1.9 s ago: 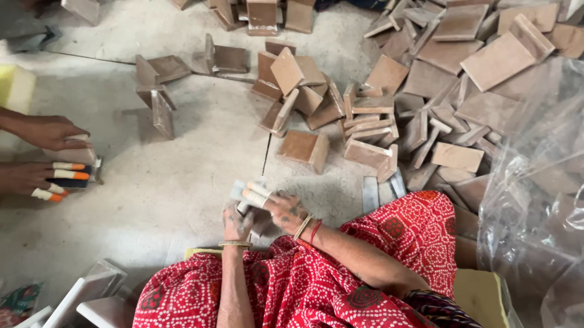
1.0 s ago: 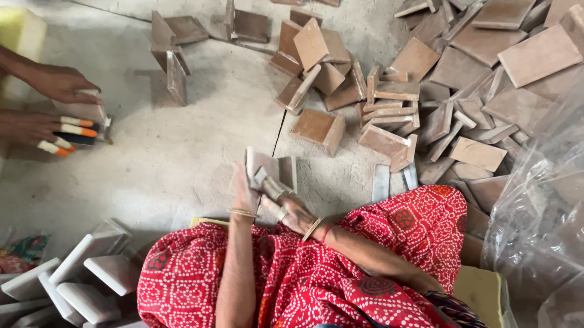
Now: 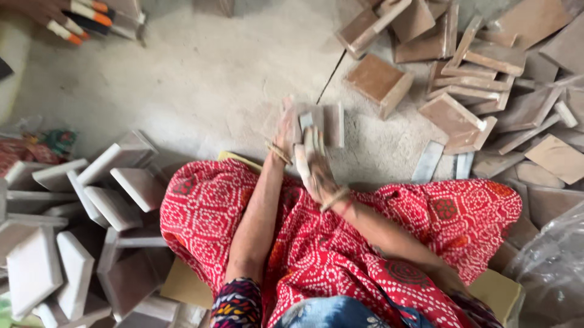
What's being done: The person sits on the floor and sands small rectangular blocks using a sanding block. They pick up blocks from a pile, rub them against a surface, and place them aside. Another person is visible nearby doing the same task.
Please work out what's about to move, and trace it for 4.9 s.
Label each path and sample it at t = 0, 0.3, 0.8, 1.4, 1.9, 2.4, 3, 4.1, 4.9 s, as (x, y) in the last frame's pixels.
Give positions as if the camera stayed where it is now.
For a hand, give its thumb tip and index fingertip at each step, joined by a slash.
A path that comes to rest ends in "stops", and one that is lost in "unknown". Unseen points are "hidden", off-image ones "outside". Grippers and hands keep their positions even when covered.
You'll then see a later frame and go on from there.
dusty brown T-shaped block: (319, 125) (321, 124) (324, 126) (319, 119) (321, 118) (317, 119) (330, 135) (320, 127) (321, 122)
small grey-blue sanding pad: (308, 128) (317, 122) (322, 131) (320, 116) (318, 117) (302, 126) (344, 131) (370, 124) (336, 97)
left hand: (299, 105)/(307, 97) (305, 103)/(295, 90) (303, 104)/(298, 99) (305, 99)/(310, 95) (300, 94)/(311, 93) (287, 94)/(313, 91) (334, 142)/(319, 114) (322, 128)/(312, 113) (325, 122)/(323, 110)
right hand: (301, 151)/(301, 147) (306, 138)/(312, 116) (315, 149)/(321, 127) (310, 146)/(311, 133) (306, 125)/(303, 125) (303, 149)/(309, 128) (358, 144)/(355, 131) (384, 147)/(378, 131) (351, 117)/(337, 104)

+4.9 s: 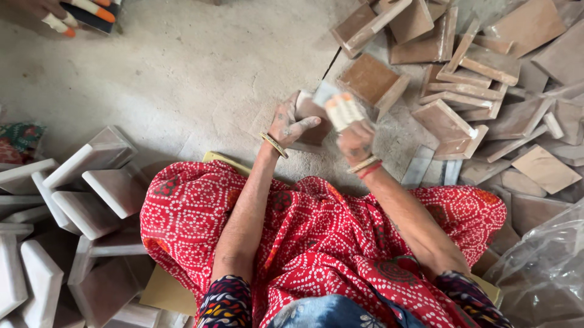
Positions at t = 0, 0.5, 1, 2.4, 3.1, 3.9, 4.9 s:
dusty brown T-shaped block: (312, 120) (308, 107) (307, 104) (300, 111) (301, 109) (302, 111) (297, 113)
small grey-blue sanding pad: (328, 97) (353, 104) (288, 110) (318, 106) (297, 104) (290, 105) (312, 85)
left hand: (316, 121)/(315, 108) (309, 110)/(292, 92) (272, 92)/(294, 90) (302, 96)/(289, 80) (273, 85)/(299, 88) (261, 85)/(296, 91) (303, 94)/(307, 99)
right hand: (344, 118)/(330, 104) (362, 124)/(359, 112) (294, 138)/(295, 117) (314, 139)/(315, 108) (298, 133)/(303, 119) (297, 145)/(296, 117) (309, 109)/(310, 98)

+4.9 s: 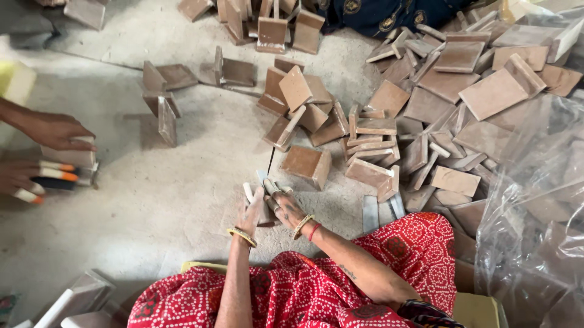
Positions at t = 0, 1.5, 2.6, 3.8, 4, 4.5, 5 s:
dusty brown T-shaped block: (260, 207) (292, 205) (290, 213) (290, 219) (289, 221) (287, 216) (266, 212)
small grey-blue sanding pad: (265, 180) (295, 189) (290, 196) (290, 205) (286, 207) (268, 218) (282, 222)
left hand: (259, 190)/(265, 193) (300, 219)/(295, 210) (294, 225)/(294, 208) (296, 230)/(294, 217) (292, 234)/(286, 219) (284, 230)/(281, 215) (255, 199)/(255, 203)
right hand: (268, 200)/(266, 192) (307, 208)/(302, 197) (303, 210)/(294, 194) (302, 220)/(299, 209) (301, 220)/(294, 206) (292, 232)/(281, 215) (296, 242)/(292, 224)

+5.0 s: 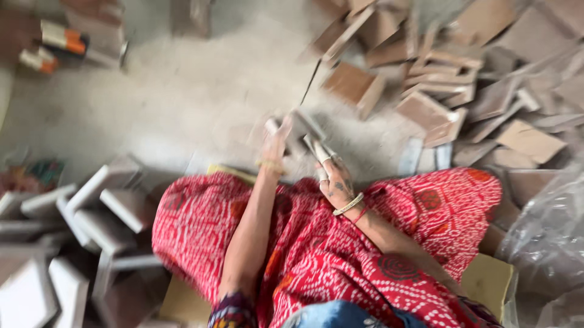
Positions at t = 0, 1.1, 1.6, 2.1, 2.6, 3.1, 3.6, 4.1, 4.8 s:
dusty brown T-shaped block: (297, 132) (290, 127) (293, 131) (291, 130) (292, 128) (284, 131) (287, 134) (295, 136) (293, 141)
small grey-blue sanding pad: (311, 146) (284, 151) (291, 153) (269, 134) (269, 131) (268, 137) (282, 152) (336, 145) (313, 138)
left hand: (288, 117)/(287, 120) (258, 123)/(267, 122) (263, 118)/(275, 115) (276, 130)/(278, 114) (246, 113)/(277, 105) (240, 118)/(270, 111) (251, 121)/(281, 114) (287, 131)/(277, 117) (294, 131)/(270, 122)
right hand: (322, 169)/(321, 150) (311, 171)/(301, 153) (302, 172)/(299, 154) (273, 171)/(274, 158) (272, 152)/(274, 139) (270, 154)/(275, 149) (282, 166)/(284, 150) (338, 156)/(338, 143) (325, 145)/(325, 128)

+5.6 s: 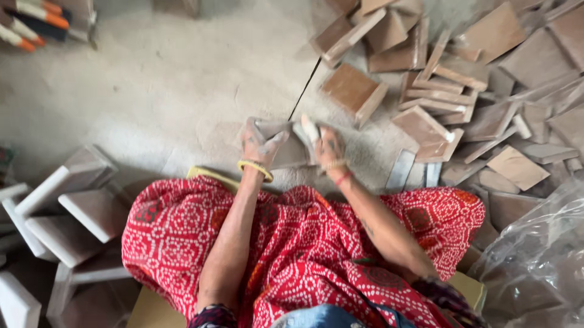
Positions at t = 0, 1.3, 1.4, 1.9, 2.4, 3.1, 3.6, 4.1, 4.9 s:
dusty brown T-shaped block: (286, 143) (308, 140) (309, 141) (308, 143) (306, 140) (304, 143) (299, 140) (294, 126) (291, 126)
small grey-blue sanding pad: (303, 135) (336, 152) (336, 152) (330, 149) (326, 125) (328, 129) (332, 156) (332, 162) (308, 109)
left hand: (286, 135)/(263, 124) (310, 137)/(301, 119) (312, 139)/(302, 121) (309, 142)/(301, 122) (309, 142)/(300, 122) (302, 142)/(296, 123) (293, 136)/(283, 122) (293, 143)/(282, 129) (295, 137)/(277, 133)
right hand: (313, 128)/(315, 115) (328, 155)/(341, 155) (327, 156)/(341, 156) (331, 157)/(328, 141) (315, 120)/(328, 120) (325, 133)/(332, 129) (334, 163)/(339, 153) (333, 147)/(337, 151) (320, 115)/(327, 99)

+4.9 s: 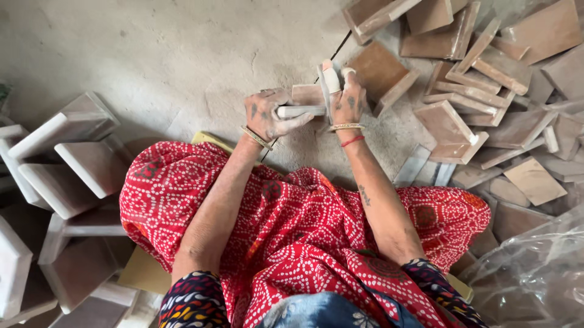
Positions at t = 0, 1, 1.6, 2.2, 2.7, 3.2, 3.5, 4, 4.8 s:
dusty brown T-shaped block: (307, 102) (308, 101) (311, 103) (305, 101) (303, 99) (302, 95) (309, 104) (278, 112) (292, 117)
small grey-blue sanding pad: (326, 87) (336, 118) (343, 105) (325, 106) (323, 98) (306, 130) (343, 141) (318, 138) (318, 111)
left hand: (310, 115)/(291, 108) (305, 110)/(289, 106) (319, 111)/(306, 98) (305, 107)/(287, 103) (306, 104)/(284, 103) (296, 102)/(279, 97) (296, 113)/(302, 103) (275, 106)/(246, 85) (289, 103)/(266, 97)
right hand: (337, 94)/(347, 78) (340, 122)/(353, 107) (336, 107)/(348, 103) (329, 96)/(335, 81) (330, 90)/(341, 70) (310, 131)/(320, 114) (346, 125)/(345, 128) (321, 123)/(320, 128) (328, 107)/(334, 87)

